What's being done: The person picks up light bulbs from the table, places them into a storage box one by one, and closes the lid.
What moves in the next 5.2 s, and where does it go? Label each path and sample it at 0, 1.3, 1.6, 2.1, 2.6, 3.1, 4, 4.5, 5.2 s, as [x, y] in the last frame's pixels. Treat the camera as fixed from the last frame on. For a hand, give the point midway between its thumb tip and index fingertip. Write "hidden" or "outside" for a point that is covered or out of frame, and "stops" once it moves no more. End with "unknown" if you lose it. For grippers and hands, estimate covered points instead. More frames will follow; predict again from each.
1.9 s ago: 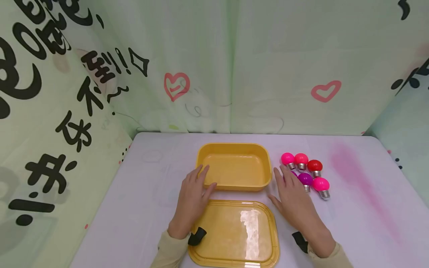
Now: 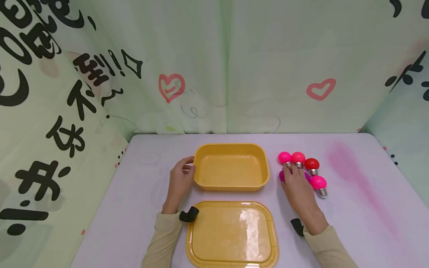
purple light bulb: [283, 176] [283, 174] [282, 171] [279, 167] [273, 161] [267, 159] [253, 158] [250, 159] [248, 160]
right hand: [286, 176] [285, 174] [284, 173] [281, 168] [275, 163] [269, 161] [257, 159] [253, 159] [252, 160]

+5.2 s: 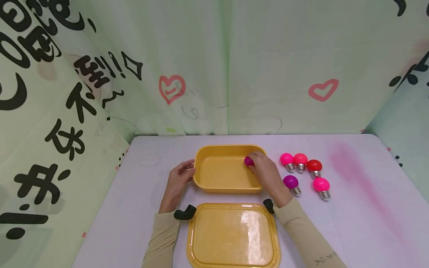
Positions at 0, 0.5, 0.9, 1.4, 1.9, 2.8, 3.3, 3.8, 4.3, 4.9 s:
purple light bulb: [292, 184] [292, 184] [292, 184] [292, 184] [291, 185] [290, 186] [291, 185] [288, 185] [280, 178] [273, 173]
right hand: [253, 161] [253, 160] [256, 159] [259, 162] [270, 169] [288, 182] [291, 184] [289, 182] [282, 177] [275, 172]

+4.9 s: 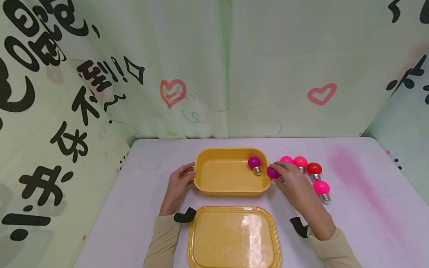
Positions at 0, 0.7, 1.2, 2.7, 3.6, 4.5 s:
purple light bulb: [273, 173] [260, 170] [252, 171] [247, 175] stops
right hand: [276, 174] [263, 171] [255, 172] [250, 175] [254, 174] [274, 177]

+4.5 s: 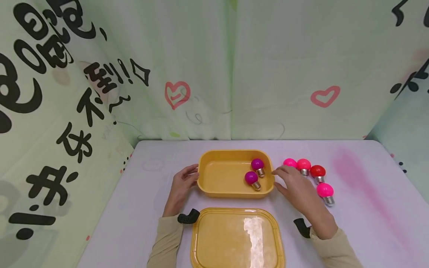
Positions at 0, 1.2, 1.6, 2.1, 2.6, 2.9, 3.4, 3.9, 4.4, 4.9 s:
pink light bulb: [326, 193] [326, 193] [326, 193] [323, 190] [324, 190] [323, 187] [311, 179] [295, 175] [281, 174] [271, 172]
right hand: [278, 180] [308, 182] [314, 186] [319, 189] [321, 191] [320, 189] [308, 180] [293, 174] [280, 174] [271, 172]

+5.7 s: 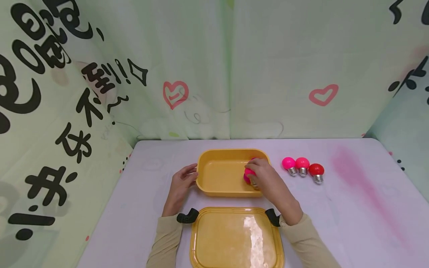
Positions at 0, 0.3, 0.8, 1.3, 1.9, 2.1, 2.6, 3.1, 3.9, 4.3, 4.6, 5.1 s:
pink light bulb: [250, 173] [246, 173] [242, 176] stops
right hand: [252, 172] [247, 173] [245, 175] [243, 176] [244, 176] [246, 175] [256, 173] [268, 173] [278, 169] [282, 166] [283, 165] [286, 165]

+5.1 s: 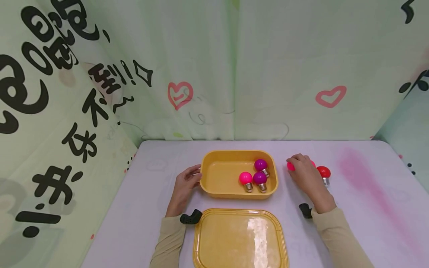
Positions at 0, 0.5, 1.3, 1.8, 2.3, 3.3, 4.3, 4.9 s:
pink light bulb: [291, 166] [290, 167] [288, 167] [284, 164] [279, 160] [258, 162] [248, 164] [246, 166]
right hand: [291, 167] [290, 168] [288, 169] [285, 166] [280, 162] [261, 164] [250, 165] [249, 166]

